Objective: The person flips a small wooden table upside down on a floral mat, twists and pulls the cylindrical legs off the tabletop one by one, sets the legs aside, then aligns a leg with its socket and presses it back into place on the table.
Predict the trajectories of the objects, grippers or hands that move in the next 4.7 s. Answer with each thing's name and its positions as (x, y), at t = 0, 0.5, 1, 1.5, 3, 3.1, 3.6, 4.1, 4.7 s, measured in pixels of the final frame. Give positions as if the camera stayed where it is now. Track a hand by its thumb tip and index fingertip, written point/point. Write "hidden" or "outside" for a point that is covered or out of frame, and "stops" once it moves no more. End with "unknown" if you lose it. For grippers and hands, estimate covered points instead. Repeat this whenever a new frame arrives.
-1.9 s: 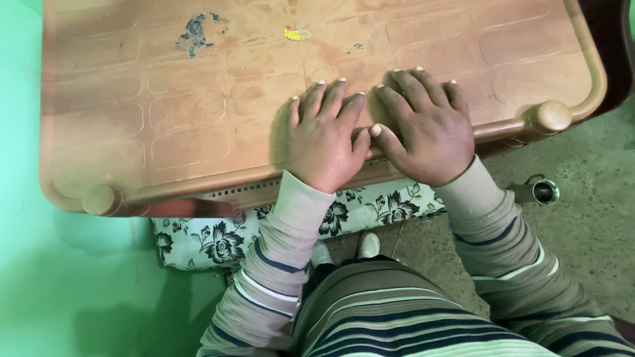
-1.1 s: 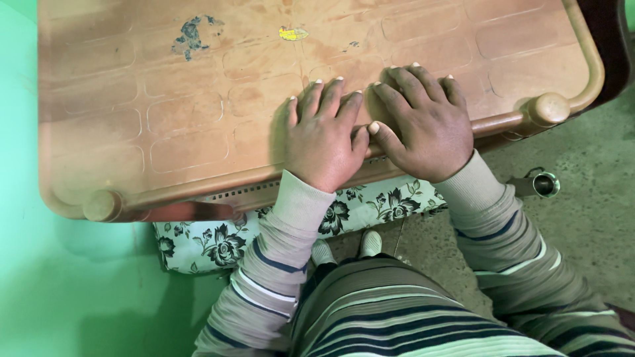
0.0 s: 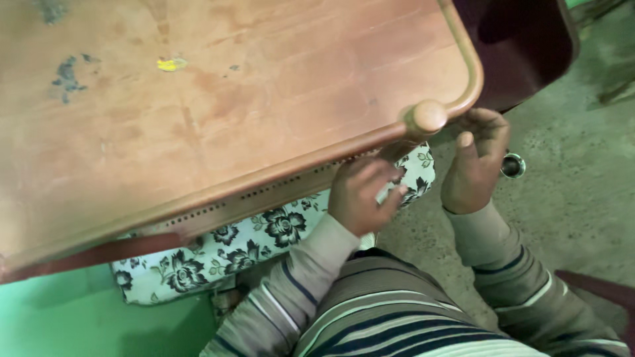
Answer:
brown plastic table: (208, 89) (208, 89) (228, 98) (221, 103) (228, 91) (232, 89) (230, 90) (232, 94) (283, 92)
brown cylindrical table leg: (395, 152) (414, 138) (415, 142) (415, 147) (409, 137) (410, 134) (410, 129) (436, 124) (438, 146)
reddish-brown cylindrical table leg: (104, 254) (104, 254) (104, 254) (104, 254) (104, 254) (104, 254) (114, 251) (115, 255) (176, 236)
left hand: (404, 187)/(399, 177) (429, 146)/(422, 126) (431, 146)/(427, 124) (439, 149)/(433, 126) (430, 145)/(420, 117) (427, 142)/(417, 117) (426, 139)/(413, 109) (350, 151)/(356, 147) (298, 175)/(301, 164)
right hand: (465, 133)/(473, 115) (484, 121)/(449, 95) (392, 150)/(397, 125) (395, 143)/(406, 120) (458, 110)/(445, 95) (467, 106)/(453, 94) (450, 131)/(456, 111) (397, 161)/(402, 139) (320, 176)/(317, 153)

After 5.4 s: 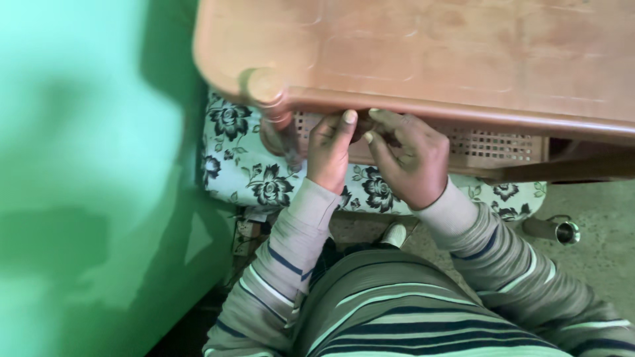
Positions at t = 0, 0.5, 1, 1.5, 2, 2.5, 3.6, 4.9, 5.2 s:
brown plastic table: (446, 50) (403, 44) (397, 39) (407, 38) (408, 42) (408, 41) (405, 42) (421, 39) (416, 37)
brown cylindrical table leg: (575, 171) (525, 167) (513, 170) stops
reddish-brown cylindrical table leg: (285, 137) (276, 112) (292, 118) (290, 136) (288, 137) (294, 111) (290, 115) stops
left hand: (350, 116)/(361, 118) (302, 114)/(314, 105) (283, 109)/(271, 95) (312, 115)/(307, 90) (319, 117)/(312, 88) (313, 108)/(292, 87) (310, 115)/(295, 93) (322, 108)/(302, 95) (317, 110)/(299, 94)
right hand: (372, 134)/(378, 112) (310, 127)/(308, 107) (302, 120)/(299, 115) (323, 102)/(316, 99) (322, 103)/(316, 91) (320, 102)/(321, 91) (319, 108)/(316, 90) (321, 104)/(321, 91) (322, 107)/(321, 98)

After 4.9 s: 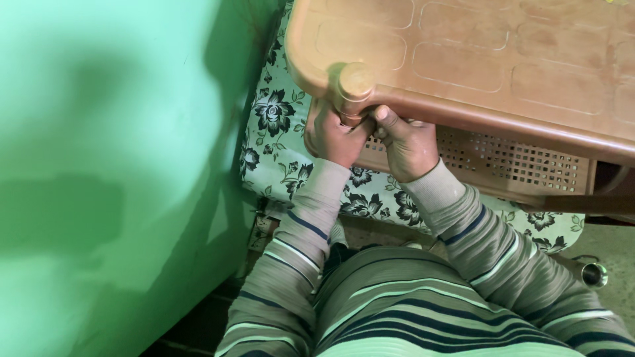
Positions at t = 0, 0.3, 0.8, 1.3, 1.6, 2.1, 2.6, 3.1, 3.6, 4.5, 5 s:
brown plastic table: (491, 61) (488, 59) (478, 56) (466, 60) (451, 68) (438, 73) (472, 65) (461, 64) (447, 67) (436, 35) (460, 26)
brown cylindrical table leg: (585, 204) (585, 204) (586, 195) (583, 191) (587, 191) (584, 192) (621, 190) (622, 179) (594, 183) (570, 141) (588, 135)
reddish-brown cylindrical table leg: (348, 119) (345, 120) (326, 113) (292, 116) (280, 116) (275, 129) (309, 120) (317, 131) (304, 144) (304, 95) (326, 83)
left hand: (375, 115)/(358, 100) (371, 116)/(356, 99) (356, 110)/(326, 86) (360, 120)/(294, 97) (444, 146)/(401, 108) (482, 162)/(484, 152) (541, 165)/(545, 155) (581, 169)/(576, 176) (618, 176)/(618, 173) (584, 128)/(565, 117) (622, 122)/(599, 108)
right hand: (381, 110)/(381, 98) (382, 114)/(380, 105) (381, 124)/(380, 116) (415, 117)/(411, 113) (445, 128)/(442, 124) (494, 150)/(489, 145) (570, 159)/(553, 147) (613, 171)/(603, 165) outside outside/(610, 103) outside/(612, 100)

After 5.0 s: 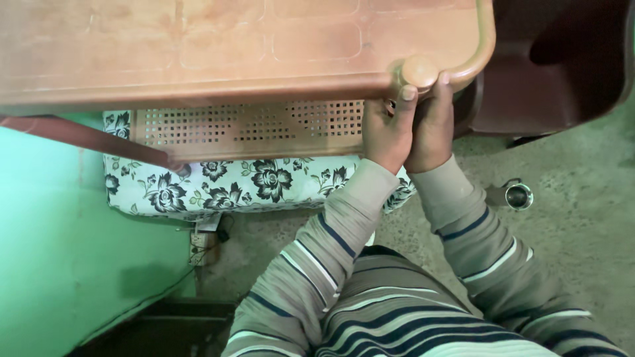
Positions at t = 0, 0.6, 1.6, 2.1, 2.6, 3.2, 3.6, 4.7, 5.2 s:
brown plastic table: (228, 40) (242, 44) (269, 51) (273, 60) (297, 63) (274, 60) (275, 60) (271, 75) (267, 78)
brown cylindrical table leg: (413, 103) hidden (368, 149) (333, 157) (319, 146) (299, 168) (303, 172) (268, 196) (236, 198)
reddish-brown cylindrical table leg: (87, 137) (90, 129) (55, 92) (51, 96) (73, 84) (55, 91) (54, 88) (70, 104) hidden
left hand: (413, 89)/(409, 77) (423, 115)/(416, 99) (355, 138)/(356, 114) (354, 154)/(333, 129) (339, 155)/(303, 126) (357, 162)/(334, 151) (367, 150)/(358, 141) (317, 186)/(294, 165) (263, 190)/(275, 165)
right hand: (451, 77)/(406, 69) (466, 104)/(418, 95) (396, 136)/(359, 117) (366, 143)/(334, 129) (350, 141)/(330, 132) (388, 130)/(341, 110) (401, 91)/(372, 81) (362, 138)/(335, 131) (311, 146)/(300, 139)

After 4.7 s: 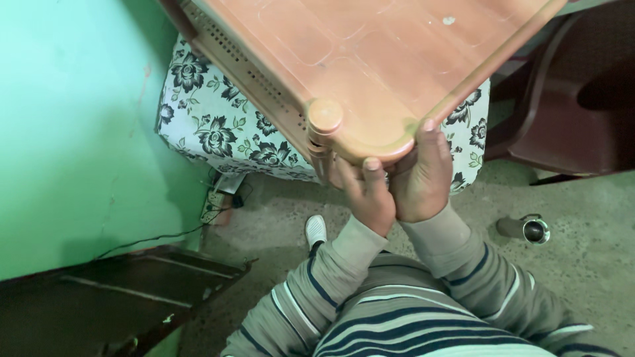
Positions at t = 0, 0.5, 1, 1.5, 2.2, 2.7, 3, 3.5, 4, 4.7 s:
brown plastic table: (362, 45) (358, 47) (353, 50) (351, 48) (329, 59) (337, 53) (336, 54) (345, 52) (339, 51) (329, 52)
brown cylindrical table leg: (320, 161) (291, 154) (281, 154) (277, 155) (236, 157) (217, 136) hidden hidden hidden hidden
left hand: (370, 164)/(348, 141) (319, 154)/(330, 136) (358, 144)/(358, 132) (381, 135)/(380, 124) (370, 135)/(366, 124) (353, 136)/(355, 132) (341, 140)/(337, 129) (324, 126)/(328, 123) (315, 118)/(330, 125) (324, 134)/(312, 124)
right hand: (435, 127)/(407, 116) (381, 123)/(370, 115) (388, 116)/(365, 119) (430, 85)/(411, 83) (403, 112)/(388, 112) (389, 120)/(382, 123) (380, 130)/(373, 129) (362, 129)/(358, 128) (371, 126)/(350, 127) (427, 108)/(405, 113)

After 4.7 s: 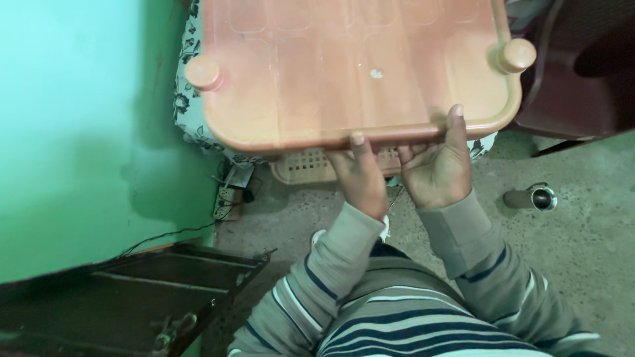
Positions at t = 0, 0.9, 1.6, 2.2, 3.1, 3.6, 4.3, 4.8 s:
brown plastic table: (357, 52) (339, 47) (329, 47) (324, 49) (333, 39) (334, 32) (330, 34) (325, 31)
left hand: (355, 140)/(337, 127) (296, 122)/(292, 102) (323, 123)/(316, 122) (401, 147)/(369, 131) (389, 129)/(367, 117) (370, 125)/(342, 102) (341, 113)/(322, 91) (365, 121)/(323, 100)
right hand: (463, 109)/(437, 114) (397, 132)/(376, 131) (423, 143)/(398, 146) (452, 120)/(431, 106) (445, 118)/(431, 102) (434, 126)/(420, 106) (407, 131)/(394, 113) (396, 121)/(379, 107)

